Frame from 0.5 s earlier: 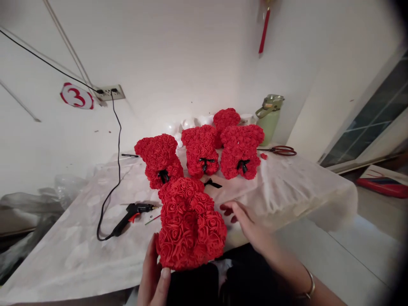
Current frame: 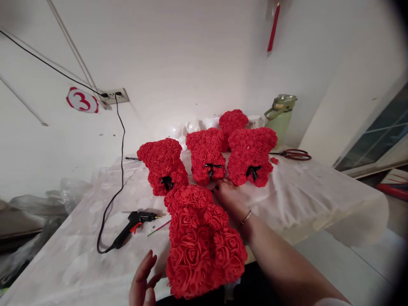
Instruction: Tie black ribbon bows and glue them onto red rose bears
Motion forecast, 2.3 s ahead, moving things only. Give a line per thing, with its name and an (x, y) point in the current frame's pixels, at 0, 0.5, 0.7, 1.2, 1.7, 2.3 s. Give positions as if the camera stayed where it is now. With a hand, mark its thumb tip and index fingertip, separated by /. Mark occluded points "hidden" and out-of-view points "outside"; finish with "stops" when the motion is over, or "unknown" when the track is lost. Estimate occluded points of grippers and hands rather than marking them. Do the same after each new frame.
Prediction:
black ribbon bow: (221, 194) (221, 193) (198, 234) (190, 263) (188, 256) (180, 260)
right hand: (214, 188)/(215, 188) (236, 195)/(237, 196) (214, 234)/(211, 233) (190, 282)/(185, 278) (188, 267)/(190, 268) (182, 278)/(184, 283)

